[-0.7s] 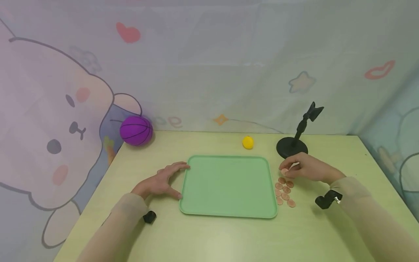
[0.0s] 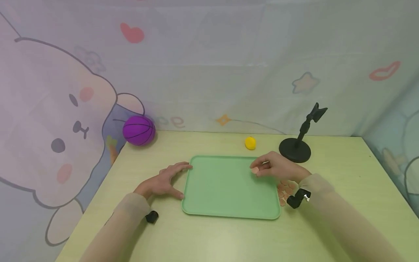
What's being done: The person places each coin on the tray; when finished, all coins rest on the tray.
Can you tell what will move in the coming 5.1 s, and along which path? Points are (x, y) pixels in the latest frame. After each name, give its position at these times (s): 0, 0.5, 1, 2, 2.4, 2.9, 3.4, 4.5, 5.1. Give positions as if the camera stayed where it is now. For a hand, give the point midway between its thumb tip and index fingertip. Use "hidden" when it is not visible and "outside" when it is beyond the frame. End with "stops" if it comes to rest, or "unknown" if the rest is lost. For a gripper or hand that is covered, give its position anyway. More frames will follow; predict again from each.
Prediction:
copper coin: (255, 170) (235, 168) (228, 171) (220, 169) stops
right hand: (249, 169) (232, 165) (224, 169) (217, 166) (232, 164) (258, 162) (277, 171) (285, 182) (286, 182)

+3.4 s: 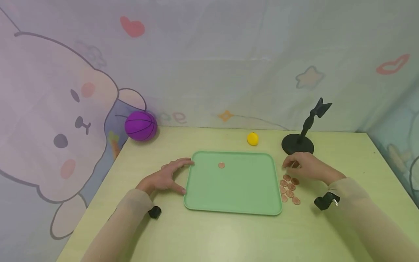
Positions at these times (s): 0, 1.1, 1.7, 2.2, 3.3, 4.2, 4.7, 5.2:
copper coin: (295, 181) (295, 180) (295, 180) (295, 180) (296, 179) (282, 168) (260, 164) (243, 165)
right hand: (279, 168) (287, 178) (288, 178) (287, 178) (287, 178) (274, 168) (253, 164) (238, 165)

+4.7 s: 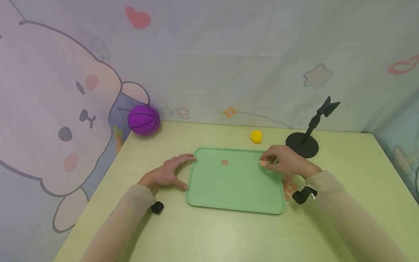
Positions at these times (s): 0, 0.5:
copper coin: (264, 162) (246, 163)
right hand: (257, 162) (241, 162)

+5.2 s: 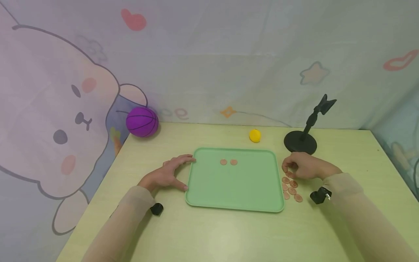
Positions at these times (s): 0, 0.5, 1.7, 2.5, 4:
copper coin: (289, 175) (289, 175) (291, 173) (292, 172) (274, 159)
right hand: (285, 170) (286, 171) (283, 172) (283, 171) (267, 159)

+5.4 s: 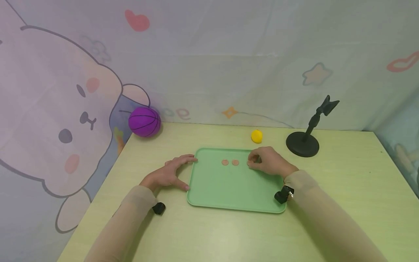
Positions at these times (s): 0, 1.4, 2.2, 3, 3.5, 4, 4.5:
right hand: (245, 162) (243, 160) (277, 161) (288, 181) stops

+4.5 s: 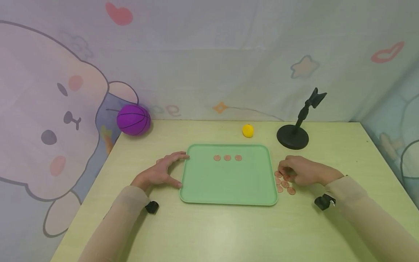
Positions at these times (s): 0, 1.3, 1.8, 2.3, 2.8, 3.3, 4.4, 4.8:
copper coin: (287, 177) (288, 176) (290, 176) (289, 174) (275, 166) (251, 162) (223, 170) (221, 169)
right hand: (282, 174) (281, 173) (283, 174) (282, 173) (268, 166) (246, 162) (221, 169) (219, 168)

